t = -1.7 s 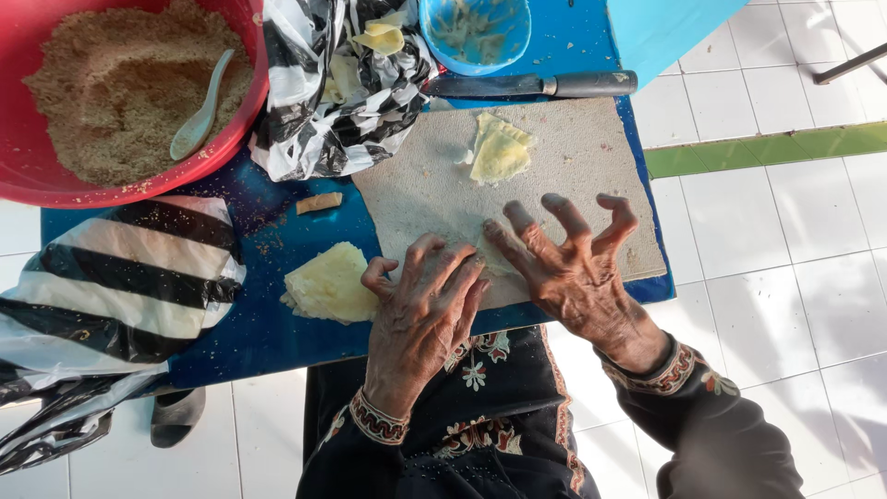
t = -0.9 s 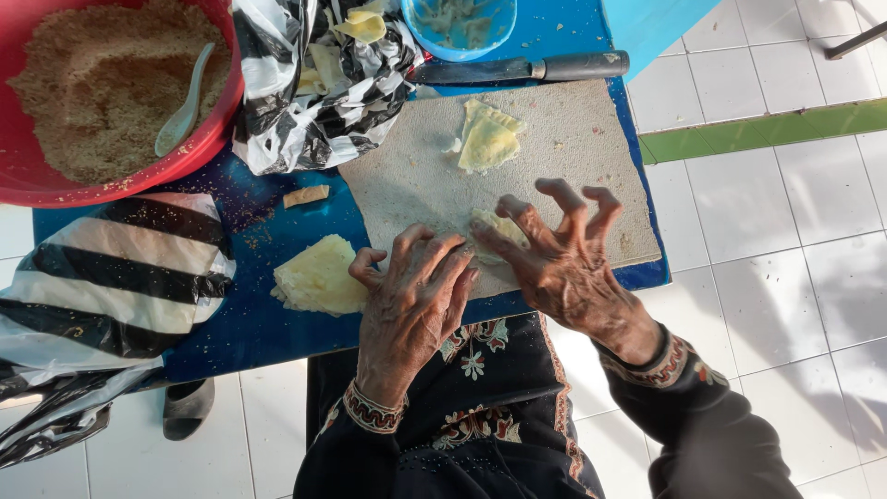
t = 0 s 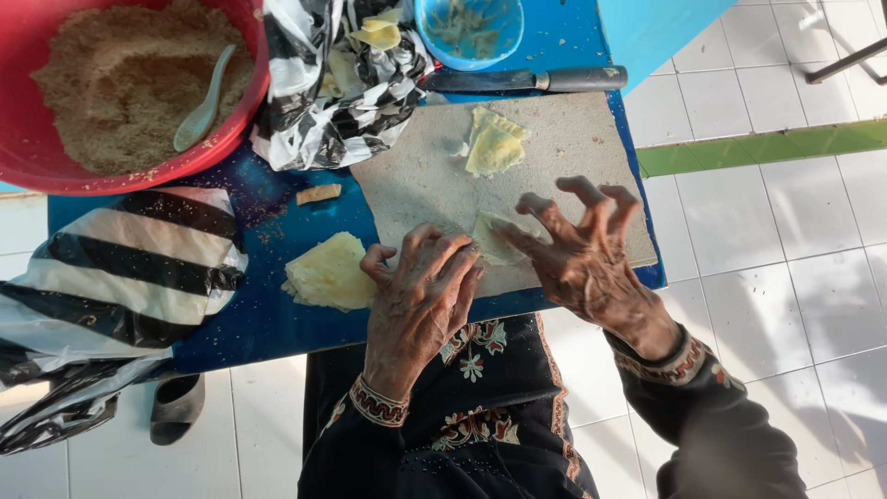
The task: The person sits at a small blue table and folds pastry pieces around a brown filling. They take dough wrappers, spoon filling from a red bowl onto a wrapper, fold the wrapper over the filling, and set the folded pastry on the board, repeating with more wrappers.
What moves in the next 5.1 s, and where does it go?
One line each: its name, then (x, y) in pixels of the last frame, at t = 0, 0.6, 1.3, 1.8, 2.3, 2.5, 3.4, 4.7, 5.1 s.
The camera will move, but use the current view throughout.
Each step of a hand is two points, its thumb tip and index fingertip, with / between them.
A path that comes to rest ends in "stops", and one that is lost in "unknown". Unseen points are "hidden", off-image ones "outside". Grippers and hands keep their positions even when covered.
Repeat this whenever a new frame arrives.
small pale plastic spoon: (204, 111) (204, 111) (204, 111) (266, 110) (246, 67) (241, 53) (299, 72) (509, 241) (511, 240)
left hand: (478, 274)/(471, 255) (482, 275)/(476, 254) (496, 272)/(486, 259) (529, 290)/(531, 251) (551, 297)/(551, 240) (548, 292)/(547, 244) (513, 277)/(506, 248) (472, 283)/(466, 266) (472, 280)/(469, 258)
right hand: (527, 248)/(497, 230) (511, 116)/(497, 63) (425, 68)/(407, 41) (275, 67)/(272, 70) (275, 51)/(275, 36) (289, 55)/(259, 22) (370, 48)/(357, 53) (562, 249)/(530, 228) (574, 260)/(543, 236)

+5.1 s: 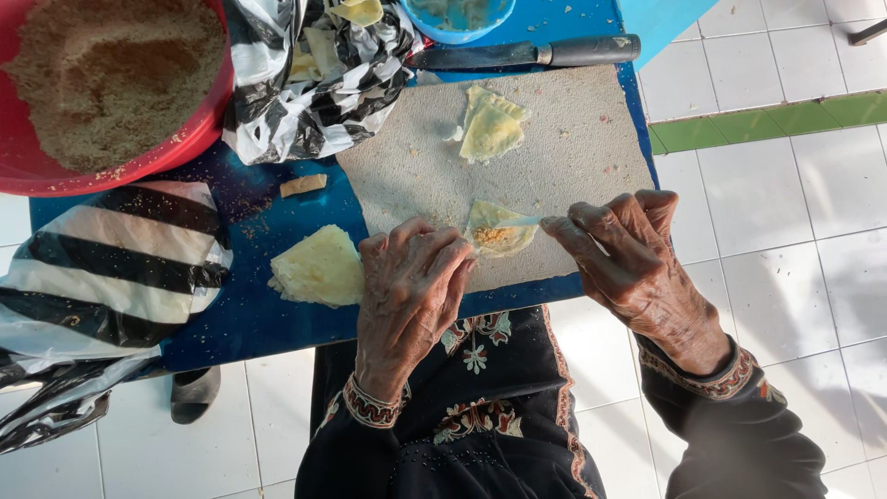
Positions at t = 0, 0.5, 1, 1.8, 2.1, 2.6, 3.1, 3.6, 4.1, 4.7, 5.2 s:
small pale plastic spoon: (513, 225) (523, 179) (152, 174) (260, 180) (269, 200) (170, 125) stops
pale yellow dough wrapper: (499, 230) (495, 222) (495, 222) (495, 222) (495, 222) (496, 224) (496, 225) (476, 228) (469, 230) stops
left hand: (472, 267)/(468, 245) (477, 263)/(467, 250) (467, 265)/(459, 236) (466, 269)/(451, 222) (480, 258)/(476, 223) (484, 258)/(477, 231) (478, 244)/(458, 240) (452, 254)/(444, 245) (439, 258)/(436, 251) (449, 249)/(449, 236) (457, 249)/(456, 226)
right hand: (581, 245)/(547, 221) (570, 180)/(572, 145) (228, 212)/(170, 135) (289, 216)/(297, 186) (325, 201)/(330, 192) (334, 171)/(293, 124) (527, 231)/(534, 225) (491, 239)/(505, 215) (482, 244)/(494, 222) (478, 248)/(485, 229) (481, 249)/(491, 237)

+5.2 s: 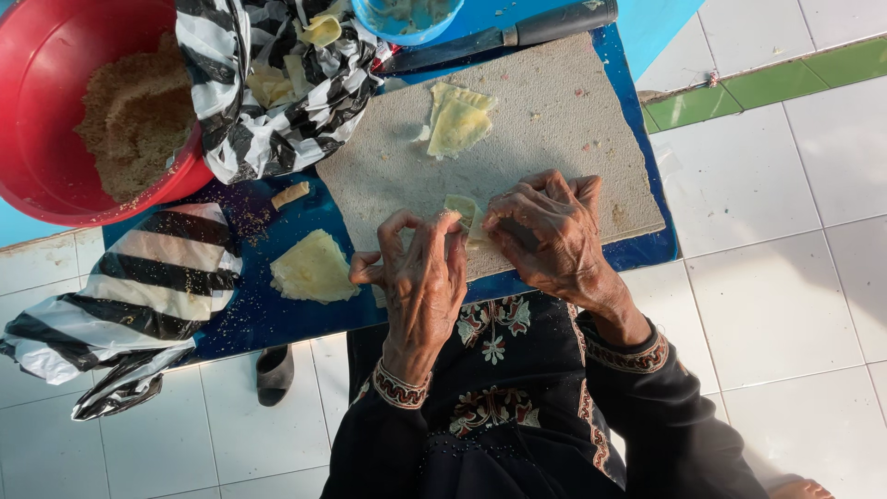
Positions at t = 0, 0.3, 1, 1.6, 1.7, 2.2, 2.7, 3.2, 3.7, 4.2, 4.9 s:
pale yellow dough wrapper: (463, 218) (465, 214) (472, 212) (467, 210) (467, 210) (467, 209) (463, 207) (463, 209) (466, 213) (458, 208) (451, 196)
left hand: (462, 240)/(455, 217) (467, 242)/(466, 226) (480, 245)/(468, 227) (474, 237)/(475, 225) (474, 238)/(475, 221) (474, 236)/(466, 220) (473, 234)/(467, 221) (472, 237)/(464, 218) (466, 234)/(459, 211) (464, 245)/(458, 214) (443, 231)/(429, 187)
right hand: (486, 238)/(492, 225) (488, 241)/(484, 224) (495, 250)/(478, 221) (488, 233)/(481, 217) (488, 232)/(476, 213) (497, 236)/(476, 209) (479, 231)/(472, 209) (479, 239)/(475, 209) (476, 232)/(471, 200) (477, 232)/(465, 193) (463, 211)/(449, 174)

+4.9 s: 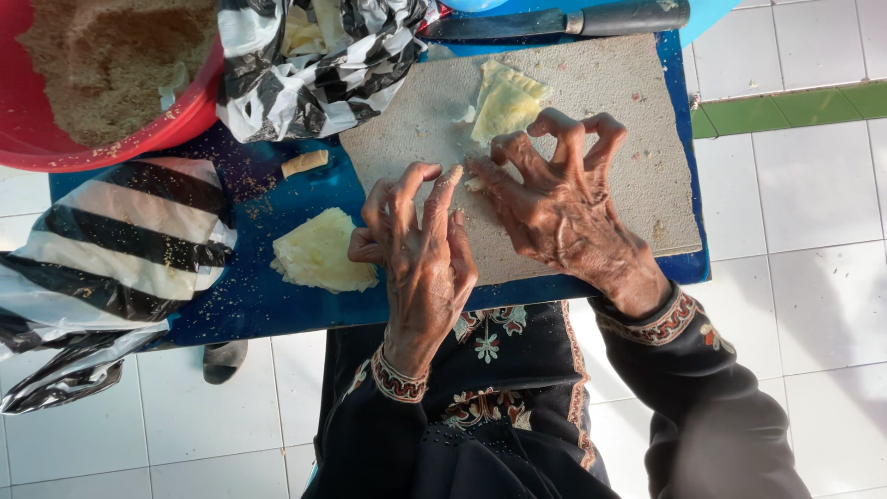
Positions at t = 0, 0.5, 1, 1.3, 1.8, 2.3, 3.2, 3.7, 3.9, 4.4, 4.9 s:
pale yellow dough wrapper: (473, 184) (511, 157) (422, 217) (336, 157) hidden hidden hidden hidden hidden hidden hidden
pale yellow dough wrapper: (507, 101) (507, 101) (507, 101) (507, 101) (507, 101) (507, 101) (507, 101) (511, 90) (509, 93) (536, 100) (582, 70)
left hand: (459, 220)/(456, 171) (464, 202)/(462, 153) (335, 244)/(292, 217) (359, 224)/(308, 189) (340, 239)/(296, 212) (314, 259)/(275, 224) (348, 244)/(303, 207) (367, 240)/(320, 195) (441, 215)/(425, 160) (490, 174)/(494, 95) (476, 168)/(479, 103)
right hand: (480, 202)/(473, 160) (512, 167)/(508, 145) (432, 231)/(425, 208) (355, 167)/(339, 144) (385, 258)/(356, 208) (630, 270)/(639, 255) (557, 368)/(548, 348) (522, 129)/(526, 112) (516, 132)/(520, 110) (517, 112)/(521, 98) (593, 77)/(596, 57)

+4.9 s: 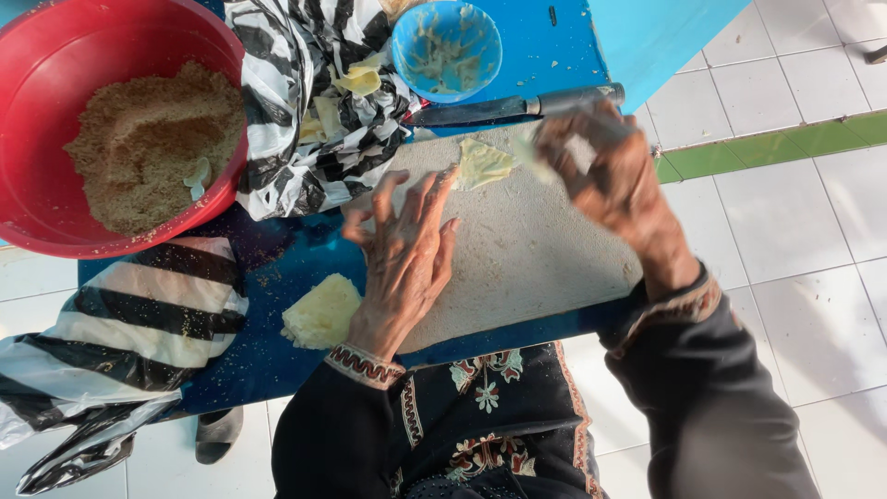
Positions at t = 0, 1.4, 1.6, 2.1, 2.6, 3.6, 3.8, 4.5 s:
pale yellow dough wrapper: (534, 147) (493, 282) (493, 283) (492, 284) (491, 284) (485, 286) (490, 280) (490, 279)
left hand: (457, 229)/(454, 175) (491, 333)/(468, 304) (496, 337)/(472, 304) (500, 336)/(472, 305) (502, 337)/(472, 305) (501, 338)/(470, 295) stops
right hand: (547, 148)/(547, 133) (492, 108)/(488, 89) (494, 116)/(493, 105) (472, 115)/(471, 99) (478, 115)/(475, 93) (501, 283)/(487, 252) (527, 281)/(502, 256) (540, 283)/(494, 262)

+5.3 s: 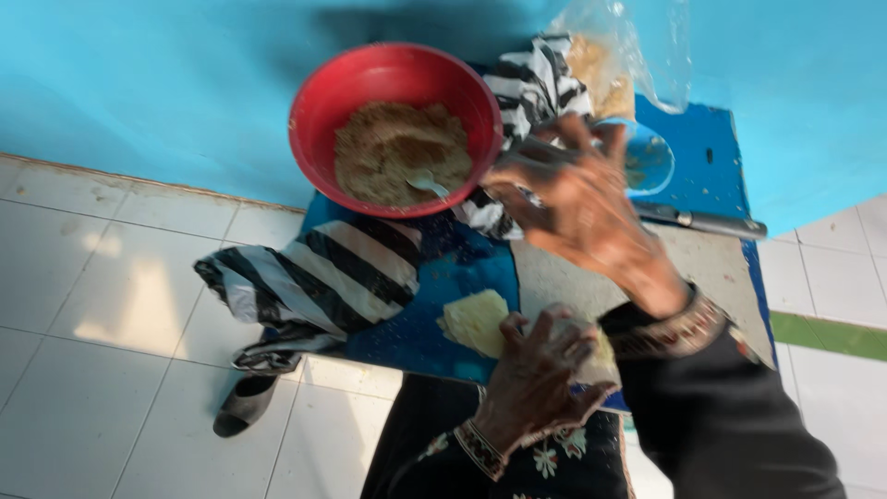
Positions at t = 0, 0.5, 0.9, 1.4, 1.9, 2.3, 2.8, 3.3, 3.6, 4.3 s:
small pale plastic spoon: (428, 183) (428, 183) (428, 183) (424, 157) (403, 154) (419, 159) (459, 155) (671, 340) (650, 347) (645, 346)
left hand: (605, 394)/(586, 353) (608, 402)/(615, 367) (632, 404)/(631, 360) (624, 425)/(628, 362) (620, 431)/(622, 375) (626, 423)/(620, 369) (608, 409)/(594, 359) (586, 376)/(580, 347) (570, 372)/(568, 342) (567, 377)/(560, 345)
right hand: (517, 217)/(501, 193) (469, 185)/(484, 172) (467, 178)/(468, 169) (468, 167)/(474, 166) (452, 151)/(459, 146) (465, 149)/(464, 147) (524, 151)/(514, 159) (711, 353)/(703, 345) (683, 365)/(681, 354) (678, 379)/(675, 363)

